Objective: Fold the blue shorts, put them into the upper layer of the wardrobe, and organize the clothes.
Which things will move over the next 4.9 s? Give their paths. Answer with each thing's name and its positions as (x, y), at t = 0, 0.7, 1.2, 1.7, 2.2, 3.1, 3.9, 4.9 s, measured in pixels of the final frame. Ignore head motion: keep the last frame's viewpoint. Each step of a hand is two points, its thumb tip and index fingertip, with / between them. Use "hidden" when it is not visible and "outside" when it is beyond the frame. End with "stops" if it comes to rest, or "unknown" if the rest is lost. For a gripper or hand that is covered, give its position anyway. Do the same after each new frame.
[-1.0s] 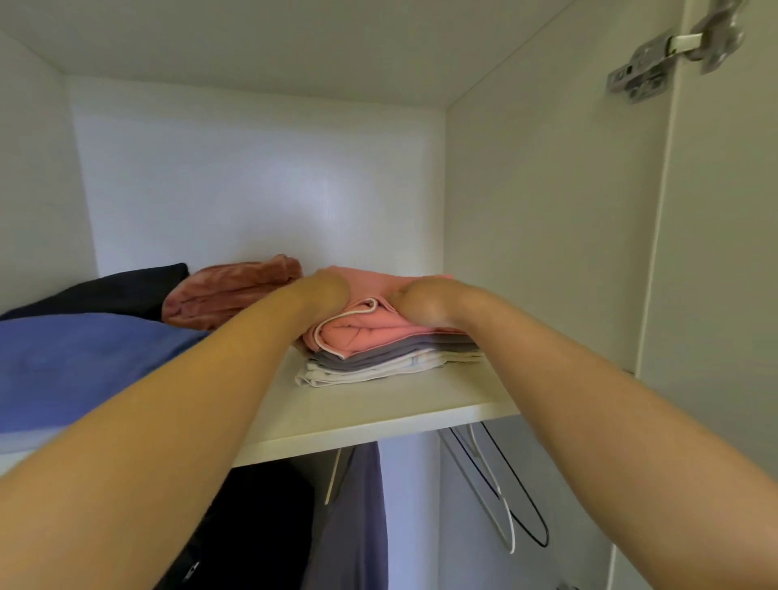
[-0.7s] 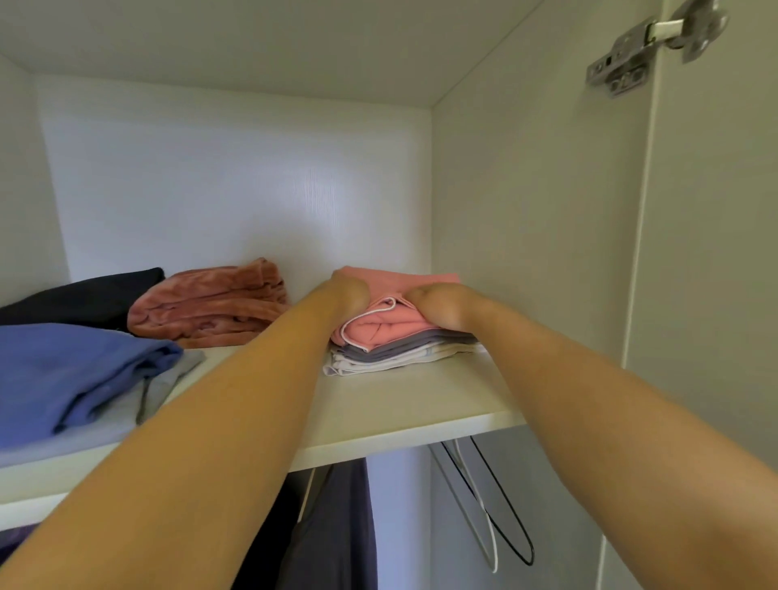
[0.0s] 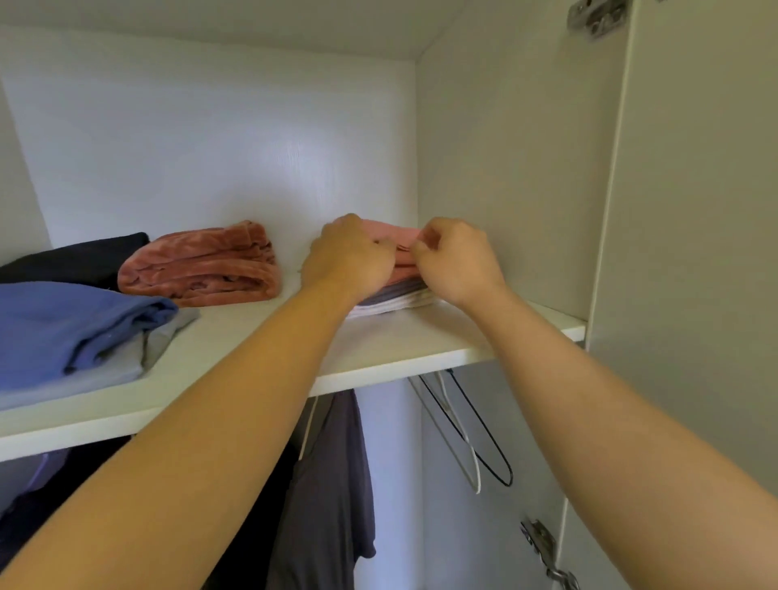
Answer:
purple-gray top on a hanger: (326, 505) (326, 505) (308, 582) (378, 565) (440, 548) (393, 589) stops
dark green hooded jacket: (253, 541) (253, 541) outside outside (337, 585) outside outside outside
left hand: (381, 234)/(360, 226) (299, 528)/(305, 509) (181, 546)/(145, 522) (284, 527)/(261, 481) (292, 488)/(274, 482) (194, 551)/(162, 505) unknown
right hand: (422, 242)/(420, 249) (393, 504)/(398, 521) (299, 509)/(302, 536) (414, 506)/(408, 512) (455, 484)/(455, 484) (308, 517)/(327, 526) unknown

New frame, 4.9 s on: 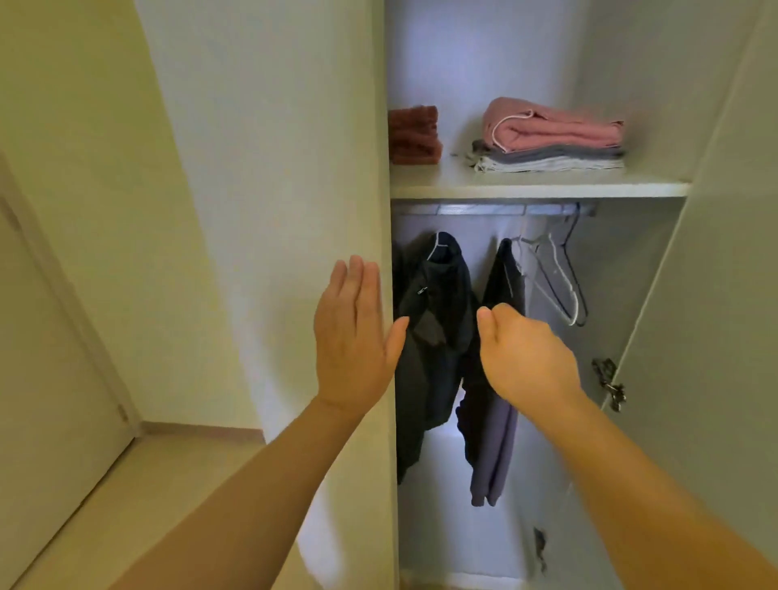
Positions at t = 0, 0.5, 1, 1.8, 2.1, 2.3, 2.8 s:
white wardrobe door with black knob: (304, 280) (313, 245) (340, 237) stops
white wardrobe door with black knob: (717, 341) (717, 341) (717, 341) outside (676, 269) (572, 239) (526, 230)
left hand: (400, 312)/(362, 264) (449, 272)/(416, 231) (501, 282)/(483, 232) (749, 397)/(773, 334) (673, 365)/(694, 278) (567, 295)/(565, 236) (443, 250)/(444, 209)
right hand: (490, 310)/(501, 343) (550, 304)/(550, 327) (585, 299)/(609, 286) outside (737, 345)/(700, 337) (583, 304)/(572, 286) (497, 278)/(493, 241)

